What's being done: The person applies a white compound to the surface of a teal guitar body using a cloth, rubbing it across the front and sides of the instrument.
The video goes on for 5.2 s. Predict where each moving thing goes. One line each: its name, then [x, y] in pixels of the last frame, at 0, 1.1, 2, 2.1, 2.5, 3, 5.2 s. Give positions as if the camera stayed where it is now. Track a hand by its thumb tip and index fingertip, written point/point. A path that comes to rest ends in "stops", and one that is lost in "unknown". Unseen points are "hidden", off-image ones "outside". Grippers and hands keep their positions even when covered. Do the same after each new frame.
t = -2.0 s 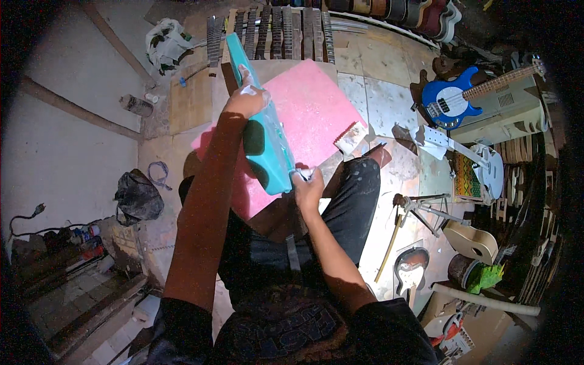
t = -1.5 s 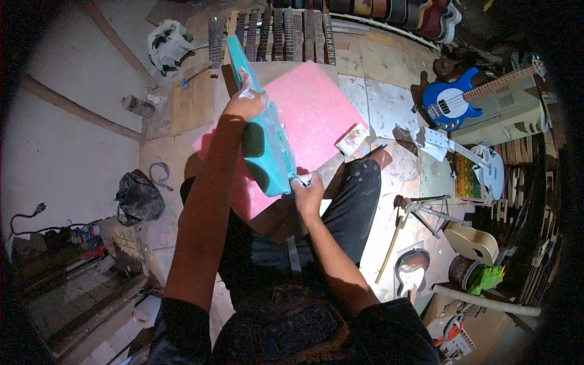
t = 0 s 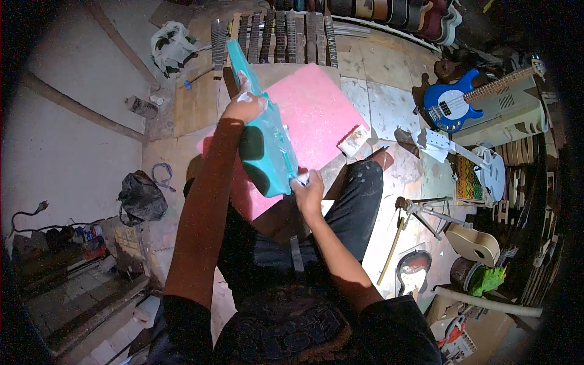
teal guitar body: [265, 139] [244, 153] [273, 155] stops
small white cloth: [302, 179] [335, 173] [330, 155] [329, 154] [328, 154] [324, 158] [334, 152]
left hand: [262, 102]/[233, 78] [226, 146]/[219, 140] [284, 170]/[240, 150] [293, 171]/[255, 136] [299, 180]/[266, 135] stops
right hand: [294, 182]/[301, 173] [330, 169]/[331, 171] [325, 153]/[329, 157] [323, 152]/[328, 157] [320, 153]/[325, 156] [316, 156]/[321, 155] [327, 148]/[331, 152]

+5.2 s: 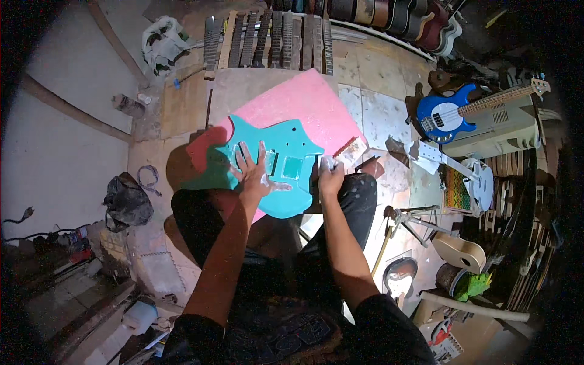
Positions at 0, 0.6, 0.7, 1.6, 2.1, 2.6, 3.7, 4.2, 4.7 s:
teal guitar body: [265, 165] [261, 158] [261, 157] [256, 153] [247, 149] [258, 146] [242, 158] [245, 148] [250, 147]
small white cloth: [328, 163] [326, 173] [326, 173] [324, 172] [306, 170] [310, 164] [286, 180] [290, 174] [284, 181]
left hand: [290, 190]/[259, 142] [294, 210]/[302, 185] [292, 206]/[303, 185] [271, 208]/[286, 187] [257, 197]/[282, 173] [265, 192]/[296, 169] [251, 215]/[272, 199] [254, 191]/[276, 183] [246, 203]/[274, 184]
right hand: [321, 159]/[325, 163] [328, 172]/[322, 170] [328, 171]/[323, 169] [318, 171]/[320, 168] [309, 189]/[308, 168] [311, 180]/[309, 161] [295, 198]/[282, 183] [289, 188]/[286, 168] [289, 193]/[280, 175]

